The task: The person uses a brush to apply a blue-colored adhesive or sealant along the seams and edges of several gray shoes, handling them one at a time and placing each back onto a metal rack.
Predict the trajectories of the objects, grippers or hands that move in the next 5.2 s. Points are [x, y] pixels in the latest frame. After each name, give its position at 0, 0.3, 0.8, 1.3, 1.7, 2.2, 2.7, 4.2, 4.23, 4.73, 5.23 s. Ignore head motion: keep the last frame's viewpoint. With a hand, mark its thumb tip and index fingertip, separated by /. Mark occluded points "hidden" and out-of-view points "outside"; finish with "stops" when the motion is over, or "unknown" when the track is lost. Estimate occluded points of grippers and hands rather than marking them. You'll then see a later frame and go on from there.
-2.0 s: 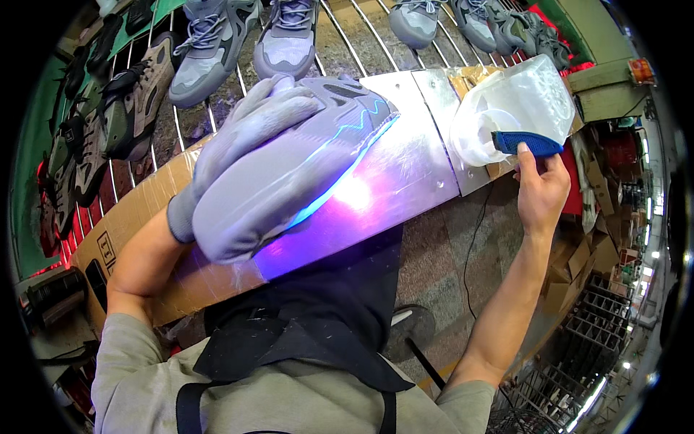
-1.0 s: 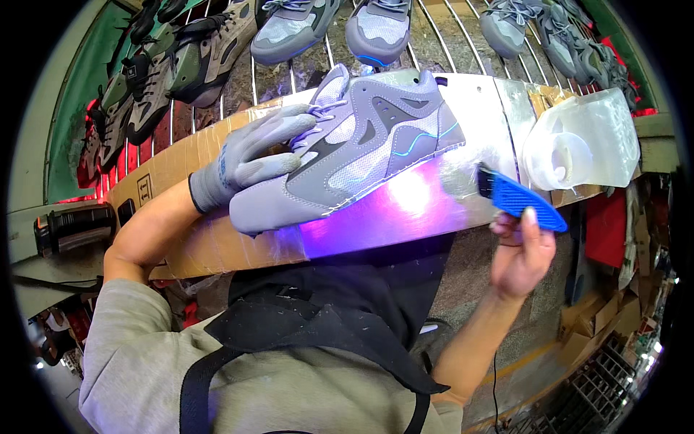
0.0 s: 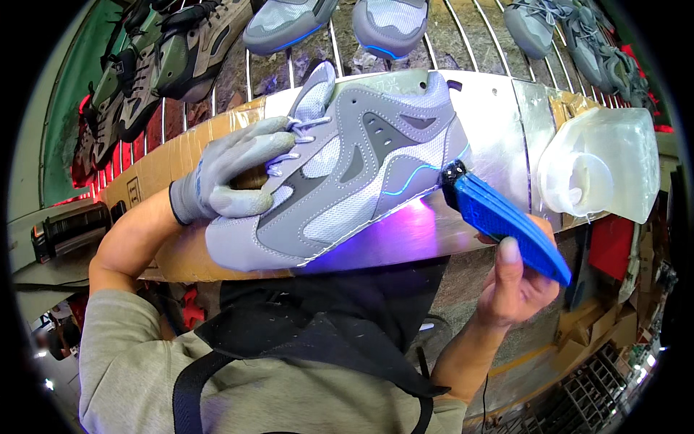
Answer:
gray high-top shoe upper: [338, 171] [340, 171] [333, 173] [325, 175] [322, 181] [326, 183] [321, 185] [325, 194] [324, 195] [328, 191] [342, 196]
blue-handled brush: [505, 221] [489, 245] [483, 244] [446, 255] [446, 277] [432, 287] [490, 259] [399, 329] [396, 334] [451, 315] [597, 209]
right hand: [503, 241]/[513, 216] [474, 260]/[495, 239] [468, 258]/[493, 230] [455, 283]/[471, 248] [424, 291]/[444, 271] [420, 299]/[438, 276] [474, 281]/[492, 259] [382, 342]/[404, 328] [378, 344]/[401, 330] [439, 326]/[460, 311] [595, 213]/[596, 211]

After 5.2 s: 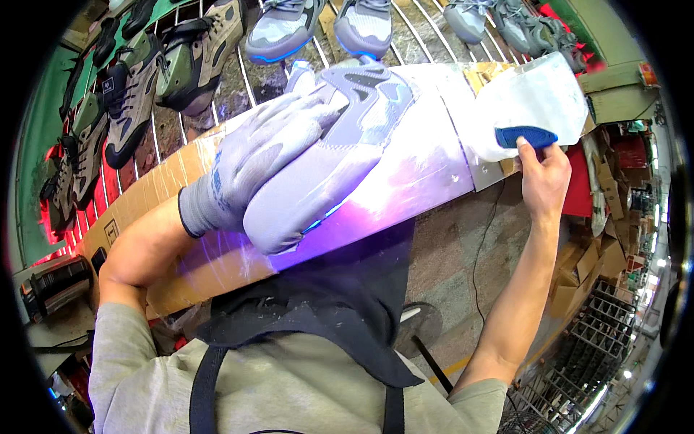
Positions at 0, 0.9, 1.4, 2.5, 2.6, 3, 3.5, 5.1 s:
gray high-top shoe upper: [338, 143] [359, 186] [363, 200] [485, 217] [491, 215] [383, 25] [295, 118] [277, 216]
blue-handled brush: [525, 137] [477, 240] [496, 250] [501, 398] [511, 391] [560, 183] [526, 149] [392, 291]
left hand: [312, 193]/[326, 122] [345, 240]/[387, 154] [339, 243]/[398, 149] [403, 212]/[457, 167] [417, 211]/[477, 166] [333, 101]/[340, 19] [239, 98]/[262, 40] [207, 197]/[284, 141]
right hand: [523, 139]/[525, 139] [494, 262]/[495, 228] [506, 291]/[511, 245] [495, 415]/[517, 401] [507, 407]/[529, 392] [562, 192]/[562, 188] [527, 148]/[524, 151] [391, 323]/[418, 280]

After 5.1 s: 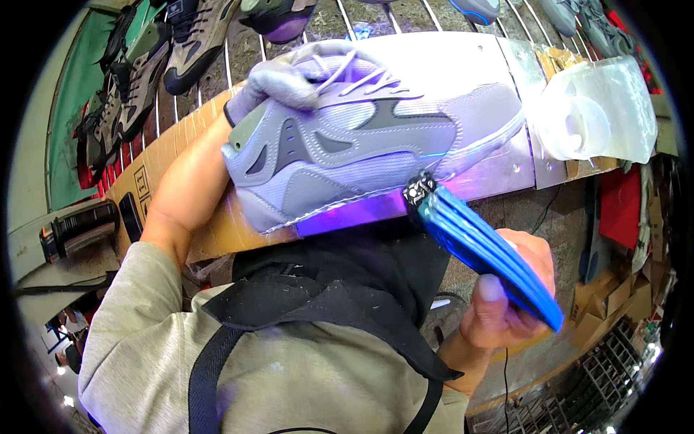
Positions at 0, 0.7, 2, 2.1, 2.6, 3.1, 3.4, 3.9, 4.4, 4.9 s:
gray high-top shoe upper: [363, 146] [362, 143] [355, 126] [356, 132] [357, 159] [358, 151] [362, 140] [369, 130] [453, 96] [466, 40]
blue-handled brush: [485, 250] [513, 233] [441, 230] [445, 255] [471, 279] [444, 311] [486, 290] [498, 344] [500, 377] [515, 342]
left hand: [286, 109]/[381, 71] [334, 98]/[388, 61] [322, 43]/[381, 41] [325, 41]/[386, 40] [343, 57]/[379, 49] [336, 49]/[381, 30] [346, 36]/[392, 33] outside/[433, 5] outside [395, 61]/outside
right hand: [479, 286]/[511, 244] [499, 238]/[521, 225] [428, 249]/[448, 223] [432, 282]/[457, 254] [451, 298]/[479, 279] [428, 320]/[458, 303] [464, 312]/[494, 284] [467, 352]/[518, 331] [514, 382]/[539, 389] [526, 338]/[527, 358]

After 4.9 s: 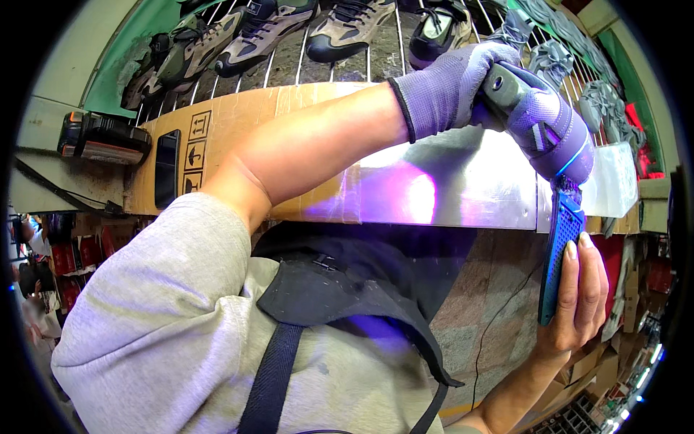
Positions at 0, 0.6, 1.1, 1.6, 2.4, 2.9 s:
gray high-top shoe upper: [542, 122] [496, 135] [448, 157] [608, 90] [581, 95] [581, 95]
blue-handled brush: [562, 252] [544, 239] [478, 253] [577, 274] [573, 270] [562, 239]
tan and green shoe upper: [439, 35] [439, 35] [439, 35] [439, 35] [439, 35] [463, 28]
left hand: [505, 119]/[528, 88] [470, 84]/[492, 92] [447, 106]/[479, 124] [614, 51]/[613, 65] [598, 68]/[598, 53] [456, 21]/[439, 18]
right hand: [563, 260]/[573, 243] [537, 244]/[546, 233] [467, 261]/[493, 254] [579, 292]/[572, 274] [576, 290]/[570, 273] [567, 258]/[562, 239]

